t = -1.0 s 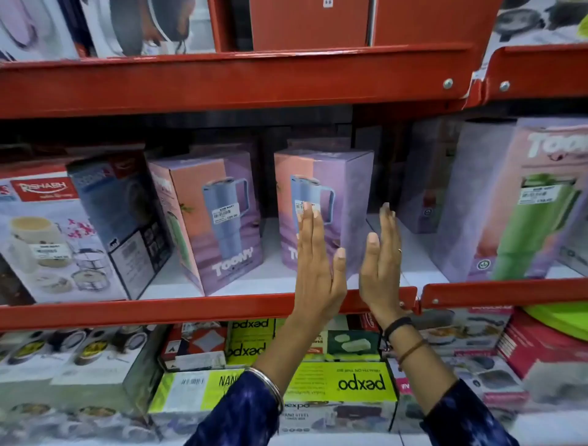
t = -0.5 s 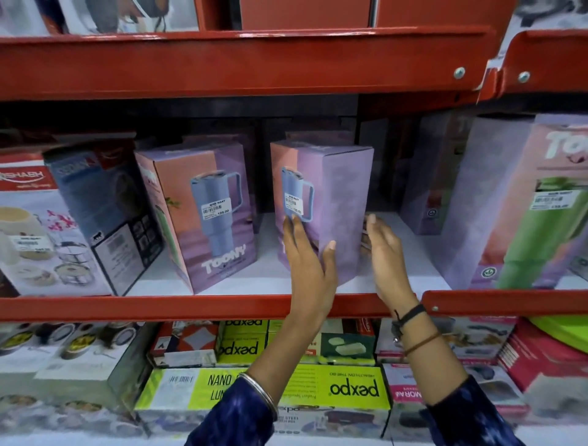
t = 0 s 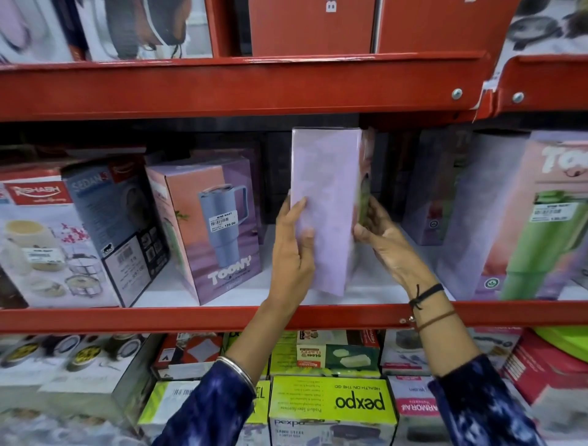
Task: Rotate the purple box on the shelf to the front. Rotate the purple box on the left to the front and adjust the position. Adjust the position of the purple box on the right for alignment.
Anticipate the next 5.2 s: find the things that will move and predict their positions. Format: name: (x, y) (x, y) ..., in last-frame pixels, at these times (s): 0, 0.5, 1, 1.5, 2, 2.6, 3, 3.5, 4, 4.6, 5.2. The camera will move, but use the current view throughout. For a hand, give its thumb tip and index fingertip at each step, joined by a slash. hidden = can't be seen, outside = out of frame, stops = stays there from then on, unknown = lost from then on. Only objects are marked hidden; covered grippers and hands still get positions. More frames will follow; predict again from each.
purple Toony tumbler box: (329, 210) (335, 212) (332, 223) stops
purple Toony tumbler box: (208, 228) (208, 228) (208, 228) (208, 228) (204, 223) (205, 211) (205, 216) (215, 224) (210, 227) (199, 240) (198, 239)
left hand: (312, 226)/(305, 197) (311, 236)/(286, 196) (304, 241)/(283, 208) (181, 251)/(178, 223) (164, 227)/(172, 215) (112, 226)/(179, 207) (113, 209)/(165, 198) (133, 234)/(174, 215) (118, 239)/(169, 222) (81, 270)/(153, 241) (233, 259)/(258, 236)
right hand: (346, 232)/(361, 198) (360, 232)/(376, 210) (356, 245)/(368, 226) (231, 261)/(245, 231) (188, 273)/(218, 239) (182, 243)/(250, 210) (216, 238)/(251, 203) (236, 243)/(255, 216) (278, 244)/(257, 244) (276, 259)/(252, 261) (376, 252)/(355, 239)

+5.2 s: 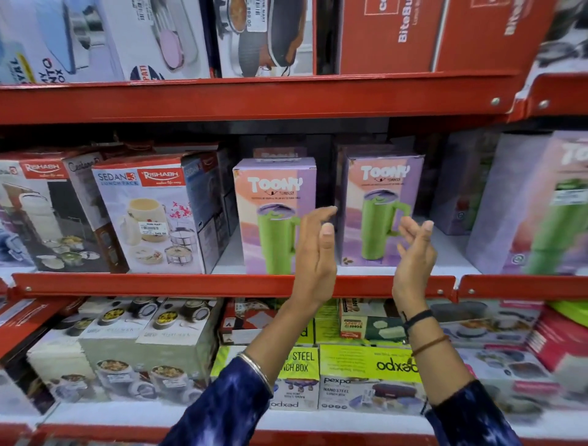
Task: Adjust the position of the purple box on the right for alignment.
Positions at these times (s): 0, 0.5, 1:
left hand: (325, 224)/(337, 210) (344, 214)/(346, 202) (351, 227)/(354, 210)
right hand: (426, 226)/(403, 220) (433, 216)/(410, 216) (446, 230)/(416, 229)

